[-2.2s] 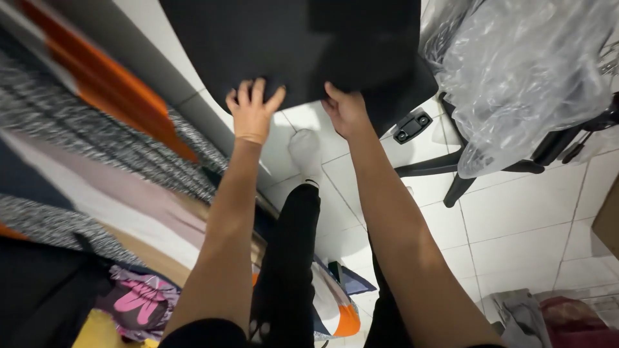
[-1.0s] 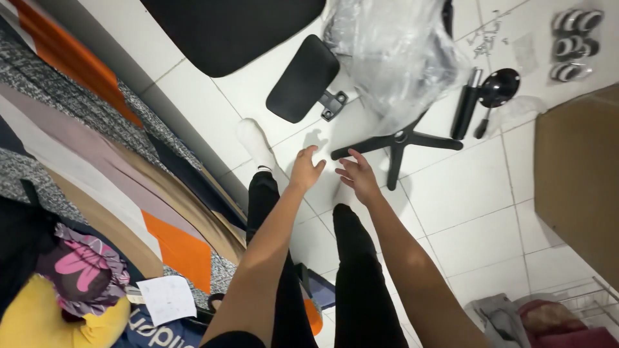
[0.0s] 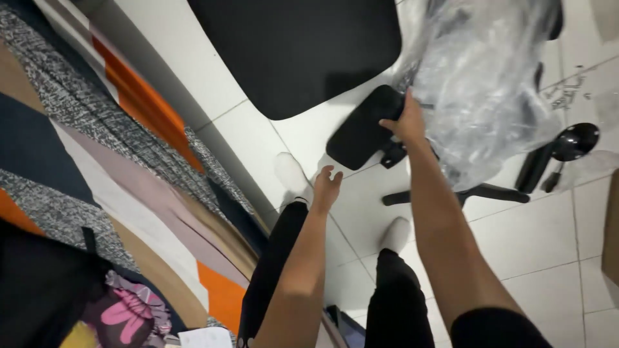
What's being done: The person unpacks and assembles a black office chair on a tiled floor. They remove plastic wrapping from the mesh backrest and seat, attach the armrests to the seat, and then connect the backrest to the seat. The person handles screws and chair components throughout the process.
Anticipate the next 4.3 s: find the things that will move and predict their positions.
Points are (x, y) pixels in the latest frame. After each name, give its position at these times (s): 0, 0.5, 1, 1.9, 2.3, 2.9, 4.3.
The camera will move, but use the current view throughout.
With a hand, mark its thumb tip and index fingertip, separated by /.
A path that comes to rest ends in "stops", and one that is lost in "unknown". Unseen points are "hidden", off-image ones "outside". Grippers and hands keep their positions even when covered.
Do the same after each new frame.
black headrest: (366, 128) (341, 104) outside outside outside outside outside
left hand: (341, 174)/(332, 167) (306, 141)/(298, 133) outside outside outside outside (317, 142)/(321, 143)
right hand: (385, 125)/(411, 93) (365, 97)/(374, 83) outside outside outside outside (406, 161)/(425, 147)

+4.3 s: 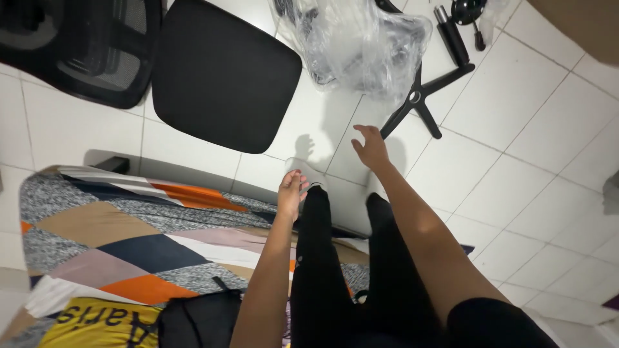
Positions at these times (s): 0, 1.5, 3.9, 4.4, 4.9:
crumpled clear plastic wrap: (372, 48) (336, 107) (297, 90) (304, 115) (304, 115)
clear plastic bag: (305, 29) (305, 29) (292, 45) (308, 43) (321, 52)
left hand: (297, 174)/(302, 172) (345, 119)/(340, 105) (261, 101)/(262, 99) (259, 92)/(256, 90) (300, 84)/(297, 79)
right hand: (354, 141)/(356, 126) (356, 112)/(349, 104) (305, 17)/outside (367, 49)/(355, 34) (324, 78)/(317, 76)

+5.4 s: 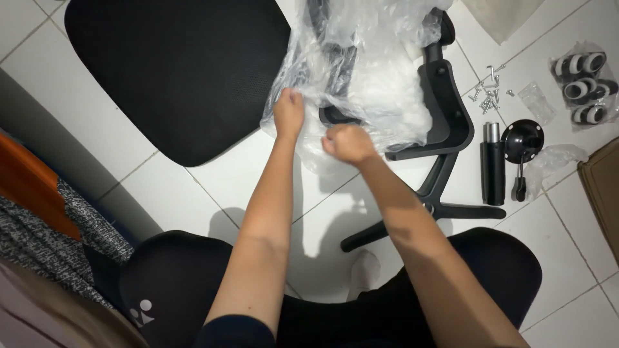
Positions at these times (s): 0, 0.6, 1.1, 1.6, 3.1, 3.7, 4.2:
clear plastic bag: (348, 97) (345, 86) (351, 87) (341, 89) (344, 37) (286, 37) outside
black armrest with bracket: (337, 72) (340, 66) (342, 71) (369, 75) (480, 128) (537, 133) (505, 51)
left hand: (298, 91)/(297, 95) (319, 110)/(300, 84) (325, 147)/(307, 108) (312, 120)/(303, 80) outside outside outside
right hand: (329, 133)/(334, 133) (329, 119)/(335, 94) (322, 130)/(342, 94) (368, 98)/(358, 78) (586, 146)/(478, 138) outside/(593, 158) (545, 153)/(484, 120)

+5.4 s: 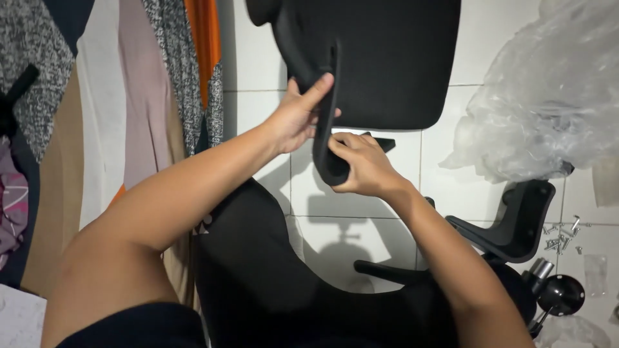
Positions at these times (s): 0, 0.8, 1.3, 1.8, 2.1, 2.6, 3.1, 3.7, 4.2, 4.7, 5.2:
black seat cushion: (382, 48) (382, 48) (378, 37) (393, 40) (399, 39) (428, 60) (453, 22) outside outside (459, 1) (456, 1)
black armrest with bracket: (314, 72) (248, 4) (252, 2) outside outside outside outside outside outside outside outside
left hand: (329, 77)/(313, 76) (262, 15)/outside (276, 13)/outside (286, 0)/outside outside (293, 8)/outside outside outside outside outside outside
right hand: (333, 187)/(324, 147) (351, 123)/(367, 95) (365, 107)/(390, 122) (372, 102)/(364, 111) (399, 93)/(387, 97) (485, 62)/(468, 74) outside/(454, 9) outside (434, 14)/outside (431, 9)/outside (420, 10)/outside

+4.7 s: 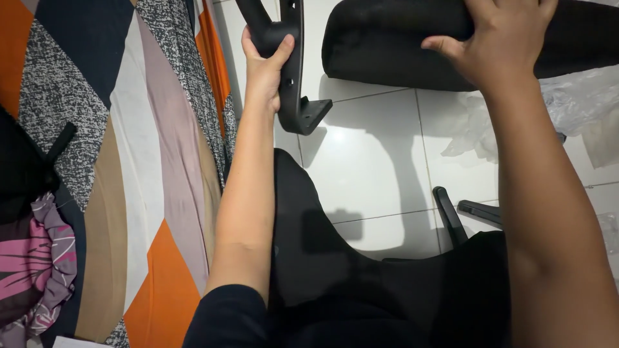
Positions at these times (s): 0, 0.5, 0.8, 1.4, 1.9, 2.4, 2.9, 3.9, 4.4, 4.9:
black seat cushion: (469, 41) (466, 45) (459, 60) (436, 115) (415, 125) (408, 121) (413, 120) (419, 123) (422, 119) (421, 105)
black armrest with bracket: (276, 37) (282, 26) (286, 25) (302, 60) (314, 93) (316, 118) (307, 143) (296, 138) (299, 118) (303, 101)
left hand: (291, 40)/(254, 22) (296, 28)/(253, 16) (298, 28)/(255, 13) (316, 63)/(271, 40) (313, 86)/(308, 79) (312, 131)/(306, 122) (316, 147)/(311, 137) (299, 143)/(296, 138) (304, 129)/(301, 132) (305, 111)/(307, 119)
right hand: (439, 59)/(470, 5) (427, 64)/(452, 10) (418, 90)/(438, 44) (397, 158)/(398, 129) (376, 177)/(370, 165) (354, 182)/(349, 175) (353, 182)/(347, 174) (437, 187)/(466, 175) (439, 189)/(470, 167) (434, 176)/(465, 168)

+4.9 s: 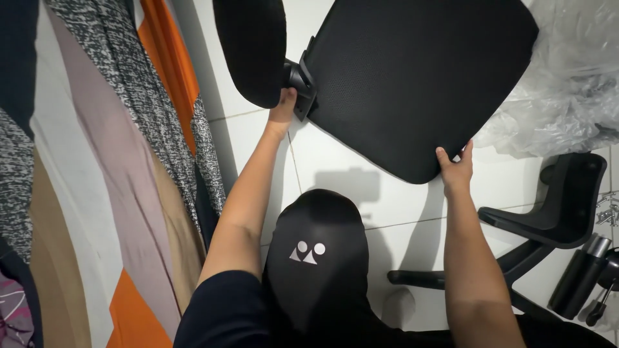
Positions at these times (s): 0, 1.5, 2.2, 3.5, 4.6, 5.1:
black seat cushion: (418, 75) (393, 79) stops
black armrest with bracket: (292, 77) (249, 169) (260, 156) (266, 100) outside outside
left hand: (296, 87)/(297, 97) (250, 133)/(206, 96) (253, 143)/(218, 108) (299, 124)/(276, 97) (394, 74)/(395, 30) outside
right hand: (438, 150)/(470, 138) (366, 173)/(368, 159) (370, 180)/(375, 166) (381, 174)/(384, 162) (430, 162)/(447, 158) (409, 154)/(420, 142)

